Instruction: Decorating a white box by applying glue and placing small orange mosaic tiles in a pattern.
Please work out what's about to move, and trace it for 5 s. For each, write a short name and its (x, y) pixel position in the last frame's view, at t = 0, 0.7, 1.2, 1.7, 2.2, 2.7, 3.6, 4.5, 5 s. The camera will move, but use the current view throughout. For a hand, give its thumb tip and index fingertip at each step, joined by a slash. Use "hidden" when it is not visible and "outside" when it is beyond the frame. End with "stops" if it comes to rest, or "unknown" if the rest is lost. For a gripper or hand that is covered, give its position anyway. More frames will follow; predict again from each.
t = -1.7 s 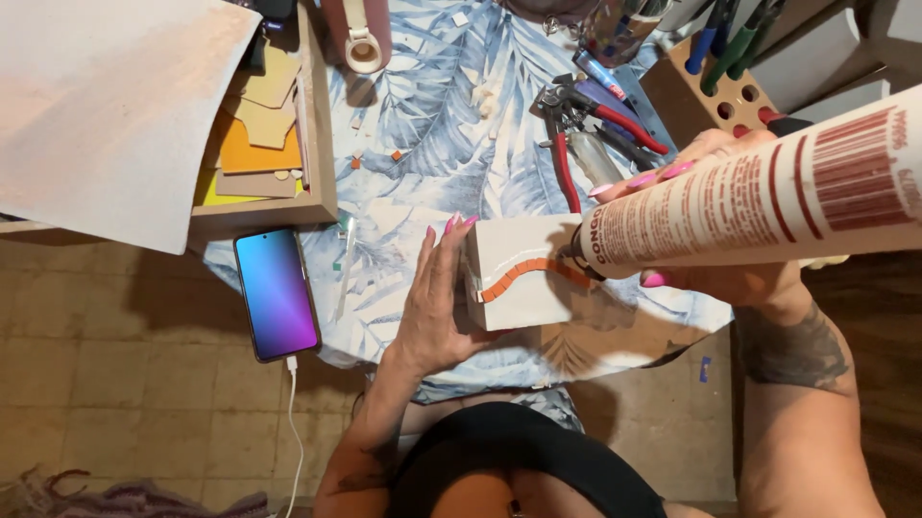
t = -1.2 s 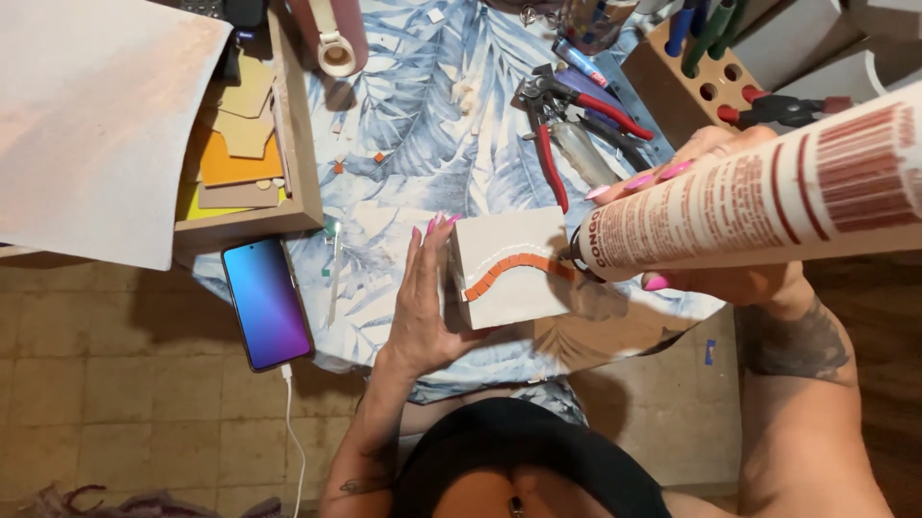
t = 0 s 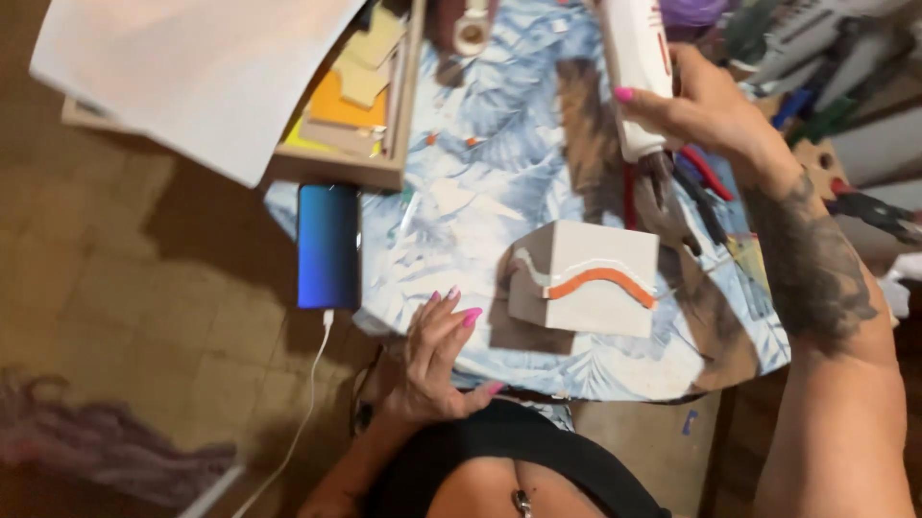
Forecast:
white glue bottle: (638, 65) (743, 121) (578, 61) (568, 71) stops
handful of small mirror tiles: (405, 201) (405, 201) (405, 201) (405, 201) (405, 201) (405, 201) (375, 209) (381, 237) (384, 252)
left hand: (499, 385)/(470, 317) (437, 314)/(418, 277) (413, 300)/(402, 271) (379, 249)/(379, 228) (378, 238)/(385, 242) (462, 325)/(464, 319) (350, 204)/(355, 194) (335, 140)/(374, 179) (327, 224)/(361, 233)
right hand: (626, 94)/(649, 63) (736, 147)/(756, 87) (563, 77)/(586, 26) unknown

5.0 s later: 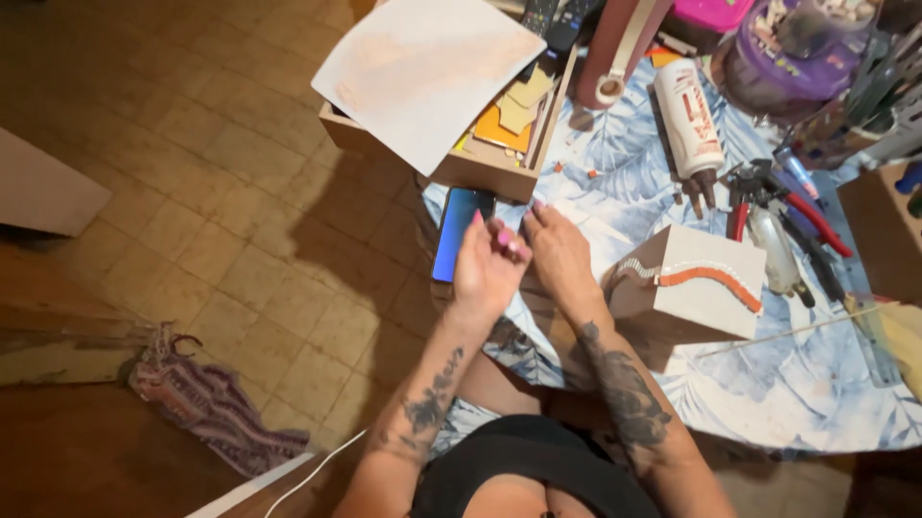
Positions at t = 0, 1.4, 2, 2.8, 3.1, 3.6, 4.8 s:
handful of small mirror tiles: (506, 250) (512, 274) (500, 266) (481, 256) (487, 266) (488, 264) (497, 268)
left hand: (477, 210)/(500, 222) (496, 246)/(512, 246) (503, 244)/(527, 237) (454, 231)/(477, 228) (461, 238)/(484, 237) (461, 240)/(482, 239) (477, 243)/(497, 241)
right hand: (529, 240)/(526, 211) (538, 234)/(540, 230) (521, 279)/(521, 265) (545, 238)/(554, 228) (550, 238)/(559, 236) (537, 241)/(538, 225) (536, 236)/(543, 228)

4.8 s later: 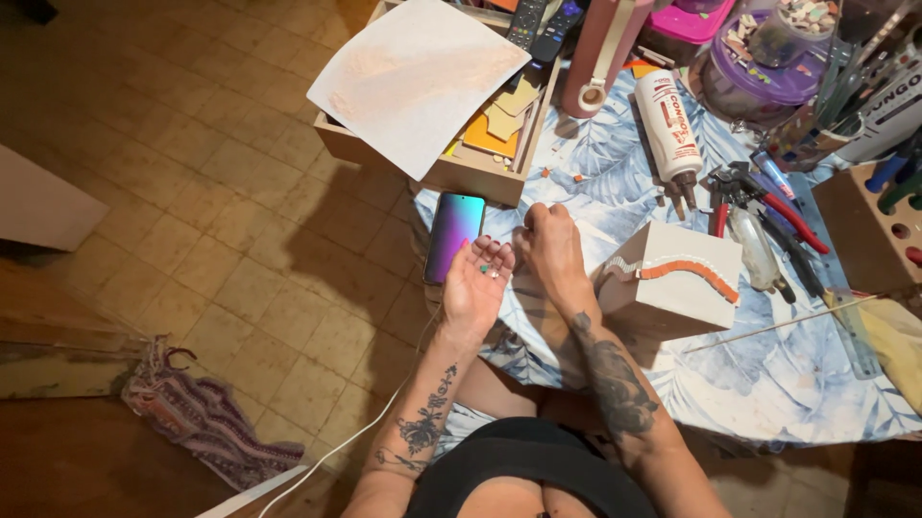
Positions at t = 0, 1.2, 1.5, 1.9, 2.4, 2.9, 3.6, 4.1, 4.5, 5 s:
handful of small mirror tiles: (488, 269) (474, 254) (485, 261) (575, 250) (601, 254) (604, 273) (613, 278) (611, 282) hidden hidden
small mirror tile: hidden hidden hidden hidden hidden hidden (645, 216) (669, 216) (694, 210) (644, 247)
left hand: (468, 242)/(487, 241) (442, 230)/(463, 225) (455, 236)/(477, 230) (526, 217)/(584, 201) (535, 217)/(612, 194) (543, 226)/(616, 205) (559, 231)/(628, 214) (558, 231)/(626, 215) (537, 231)/(558, 246) (561, 233)/(565, 260)
right hand: (525, 236)/(532, 227) (499, 303)/(499, 299) (526, 301)/(520, 284) (610, 384)/(611, 372) (660, 266)/(660, 250) (635, 240)/(623, 244) (654, 224)/(652, 226) (681, 220)/(681, 216) (698, 214)/(701, 205) (651, 248)/(650, 246)

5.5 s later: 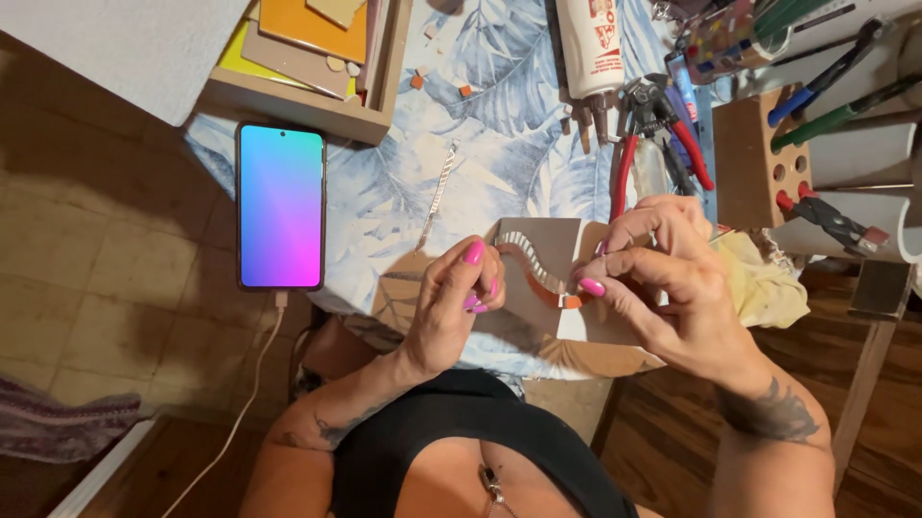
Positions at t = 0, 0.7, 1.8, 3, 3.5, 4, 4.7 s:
left hand: (478, 255)/(489, 295) (488, 274)/(511, 294) (514, 302)/(546, 283) (532, 320)/(562, 283) stops
right hand: (588, 284)/(583, 271) (613, 279)/(608, 269) (600, 296)/(580, 283) (607, 293)/(591, 284) stops

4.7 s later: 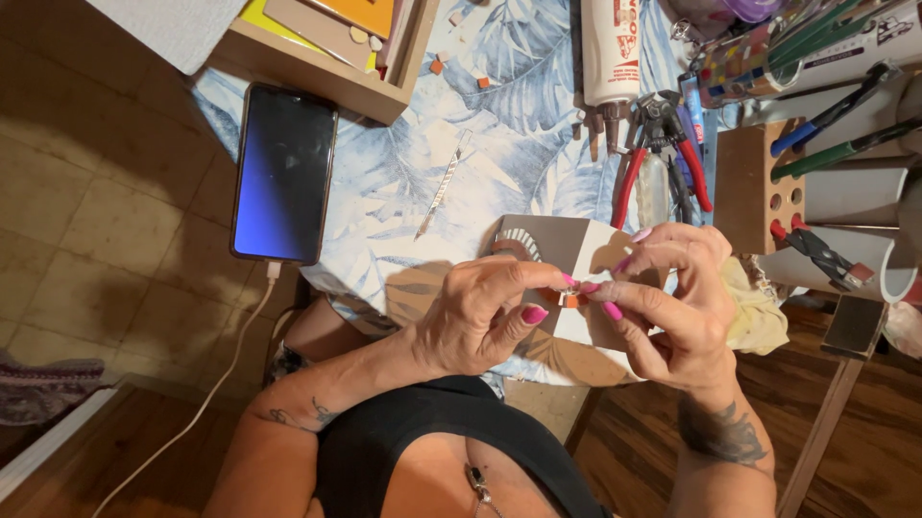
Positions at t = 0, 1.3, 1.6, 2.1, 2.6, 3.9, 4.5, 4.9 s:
small mirror tile: hidden hidden hidden hidden hidden hidden (718, 313) (713, 292)
left hand: (536, 315)/(567, 278) (536, 312)/(564, 273) (538, 315)/(567, 278) (536, 317)/(566, 280) (535, 312)/(562, 274) (462, 237)/(631, 196) (501, 222)/(629, 217) (470, 218)/(509, 277)
right hand: (615, 298)/(594, 282) (615, 298)/(593, 280) (615, 298)/(594, 280) (614, 298)/(592, 283) (619, 300)/(596, 286) (600, 331)/(621, 313) (698, 333)/(725, 333) (722, 293)/(728, 297)

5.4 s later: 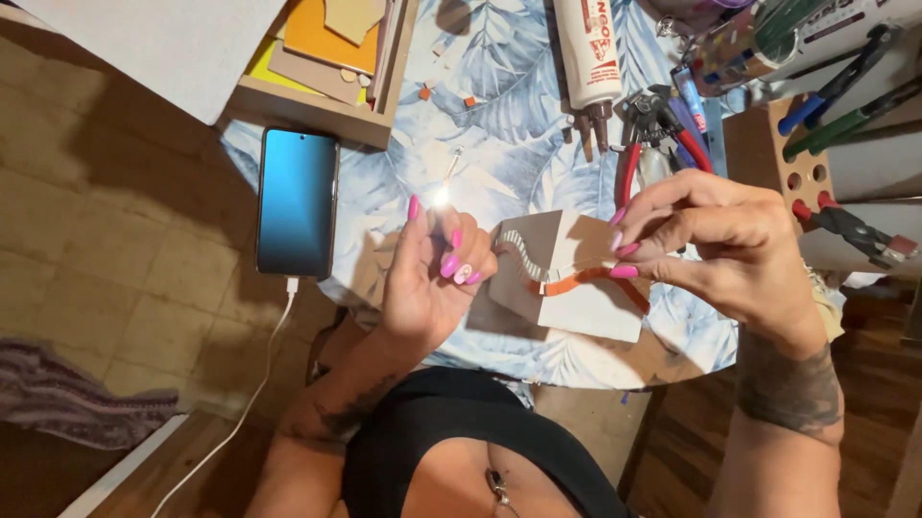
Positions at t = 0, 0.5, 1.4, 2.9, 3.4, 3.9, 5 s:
handful of small mirror tiles: hidden hidden hidden (477, 270) (524, 274) (529, 274) (537, 306)
small mirror tile: (611, 263) (564, 263) (563, 270) (559, 274) hidden hidden hidden
left hand: (415, 204)/(453, 255) (427, 213)/(465, 259) (431, 226)/(467, 273) (385, 227)/(486, 206) (402, 236)/(536, 170) (426, 225)/(555, 176) (466, 251)/(586, 208)
right hand: (621, 271)/(631, 259) (575, 267)/(569, 260) (590, 269)/(575, 259) (630, 251)/(618, 249) (536, 306)/(554, 276) (553, 289)/(570, 279) (609, 281)/(599, 258)

